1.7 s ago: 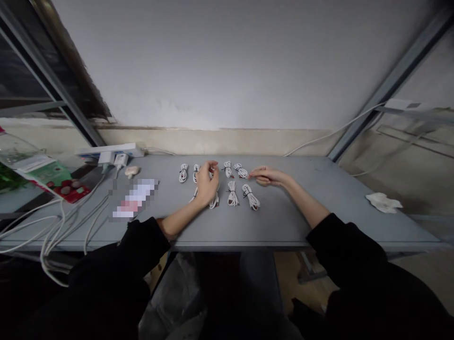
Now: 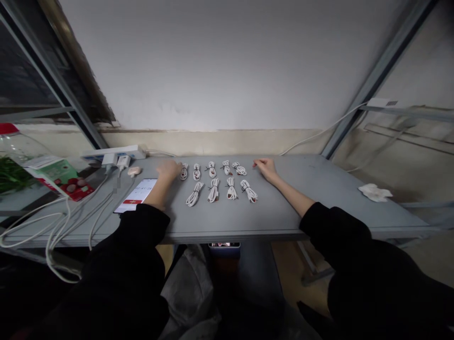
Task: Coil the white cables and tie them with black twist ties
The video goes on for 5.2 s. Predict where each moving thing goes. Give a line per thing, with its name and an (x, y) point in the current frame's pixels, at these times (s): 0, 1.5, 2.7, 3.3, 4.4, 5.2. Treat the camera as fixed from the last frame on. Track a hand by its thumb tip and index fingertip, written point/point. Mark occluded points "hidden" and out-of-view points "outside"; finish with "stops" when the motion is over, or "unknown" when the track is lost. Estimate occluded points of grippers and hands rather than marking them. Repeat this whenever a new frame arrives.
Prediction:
coiled white cable: (184, 172) (230, 161) (228, 167) (222, 163) (230, 166) (231, 164)
left hand: (182, 161)/(175, 166) (226, 166)/(224, 163) (228, 173)/(228, 170) stops
right hand: (255, 161)/(253, 167) (251, 156)/(248, 148) (235, 166)/(232, 163) (237, 165)/(235, 165) (233, 170)/(231, 171) (234, 168)/(232, 168)

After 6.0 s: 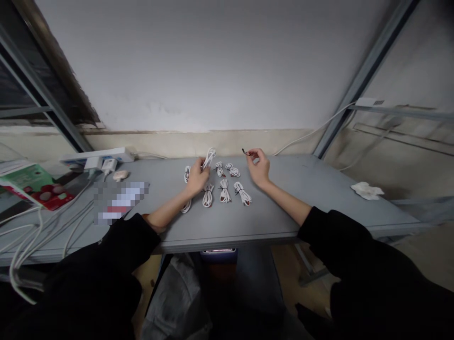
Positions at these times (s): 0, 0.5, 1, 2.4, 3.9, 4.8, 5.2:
coiled white cable: (209, 159) (178, 152) hidden (172, 187) (166, 175) stops
coiled white cable: (187, 174) (187, 174) (187, 174) (187, 174) (217, 156) (217, 155) (208, 151)
black twist tie: (245, 152) (257, 153) (254, 157) hidden (253, 172) stops
black twist tie: hidden hidden hidden (188, 175) (219, 169) (224, 168) (225, 170)
left hand: (208, 167)/(209, 164) (186, 153)/(183, 161) unknown
right hand: (248, 155)/(247, 154) (252, 152)/(250, 160) (251, 159)/(250, 162) (251, 173)/(246, 170) (220, 170)/(220, 168) (227, 165)/(223, 166) (229, 164)/(225, 165)

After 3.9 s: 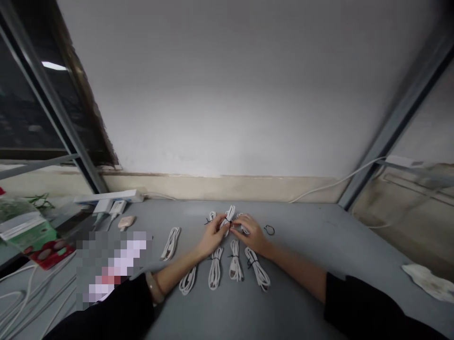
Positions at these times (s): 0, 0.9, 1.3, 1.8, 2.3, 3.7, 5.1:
coiled white cable: (229, 217) (229, 220) (219, 221) (198, 211) (197, 220) (193, 234) (193, 234)
coiled white cable: (212, 217) (212, 217) (212, 217) (212, 217) (212, 217) (213, 229) (218, 195)
black twist tie: (230, 222) (236, 223) (236, 226) (242, 216) (261, 219) (261, 227) (261, 227)
black twist tie: (209, 220) (209, 220) (209, 220) (209, 220) (209, 220) hidden (221, 192)
left hand: (231, 224)/(230, 219) (227, 227)/(231, 226) (221, 219)/(220, 225) (208, 206)/(206, 220) (202, 214)/(200, 212) (217, 229)/(217, 225) (222, 192)/(224, 194)
right hand: (232, 230)/(231, 227) (239, 223)/(235, 224) (241, 221)/(237, 222) (247, 213)/(245, 215) (263, 215)/(262, 218) (255, 205)/(258, 207) (227, 195)/(225, 197)

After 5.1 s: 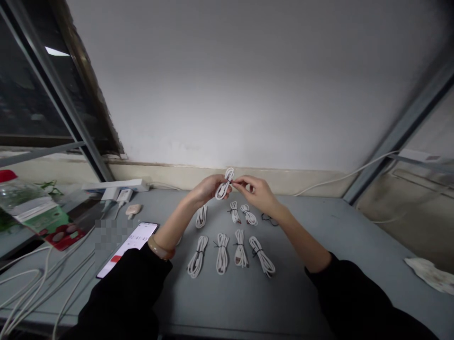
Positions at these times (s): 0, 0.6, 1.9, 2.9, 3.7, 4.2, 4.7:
coiled white cable: (225, 184) (235, 179) (241, 180) (218, 212) (216, 217) stops
black twist tie: (228, 181) (235, 182) (241, 182) (267, 210) stops
left hand: (229, 181)/(231, 183) (238, 177)/(234, 179) (237, 178)/(238, 183) (220, 213)/(220, 212) (222, 212)/(218, 207) (218, 188)/(215, 188) (215, 177)/(214, 178)
right hand: (234, 184)/(231, 186) (238, 182)/(237, 184) (243, 179)/(241, 183) (271, 212)/(270, 211) (253, 204)/(251, 201) (233, 223)/(236, 216) (234, 204)/(237, 204)

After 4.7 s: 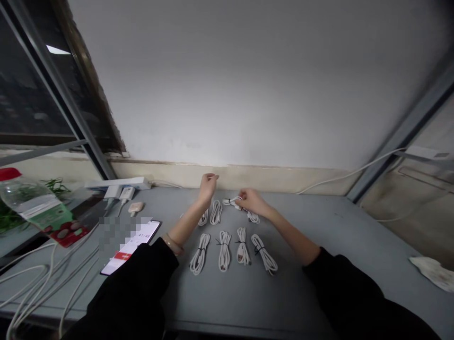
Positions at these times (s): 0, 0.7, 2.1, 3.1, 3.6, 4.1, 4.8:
coiled white cable: (233, 201) (228, 176) (240, 172) (235, 173) (238, 184) (232, 198) (233, 210)
black twist tie: (231, 202) (230, 173) (239, 180) (238, 179) (257, 161) (271, 193) (267, 203)
left hand: (216, 175)/(215, 175) (231, 164)/(232, 176) (241, 172)/(239, 180) (238, 166)/(233, 178) (243, 183)/(236, 192) (236, 199)/(237, 199) (233, 209)/(229, 209)
right hand: (236, 201)/(238, 201) (231, 182)/(236, 187) (234, 182)/(239, 190) (237, 181)/(237, 186) (262, 164)/(263, 168) (273, 194)/(277, 196) (273, 208)/(279, 207)

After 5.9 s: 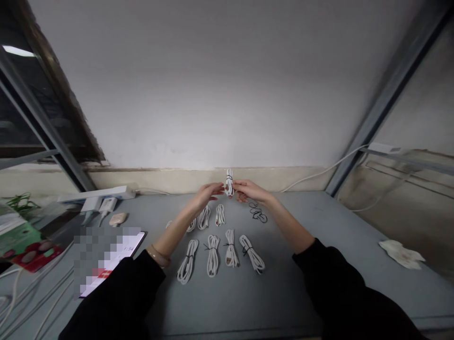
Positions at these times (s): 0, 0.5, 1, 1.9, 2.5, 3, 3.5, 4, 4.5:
coiled white cable: (229, 183) (224, 187) (228, 184) (224, 185) (221, 184) (222, 182) (216, 179) (238, 202) (237, 212)
black twist tie: (229, 179) (225, 184) (225, 185) (225, 186) (225, 183) (226, 185) (224, 181) (250, 179) (264, 201)
left hand: (223, 182)/(226, 187) (227, 184)/(229, 189) (231, 193)/(230, 188) (222, 187)/(225, 189) (225, 183)/(223, 184) (221, 185)/(222, 183) (218, 180)/(217, 180) (239, 202)/(238, 195) (241, 217)/(241, 211)
right hand: (228, 185)/(228, 191) (225, 189)/(228, 192) (224, 183)/(228, 190) (229, 186)/(228, 193) (230, 184)/(230, 190) (229, 188)/(229, 194) (230, 185)/(229, 190) (258, 184)/(256, 189) (271, 200)/(271, 204)

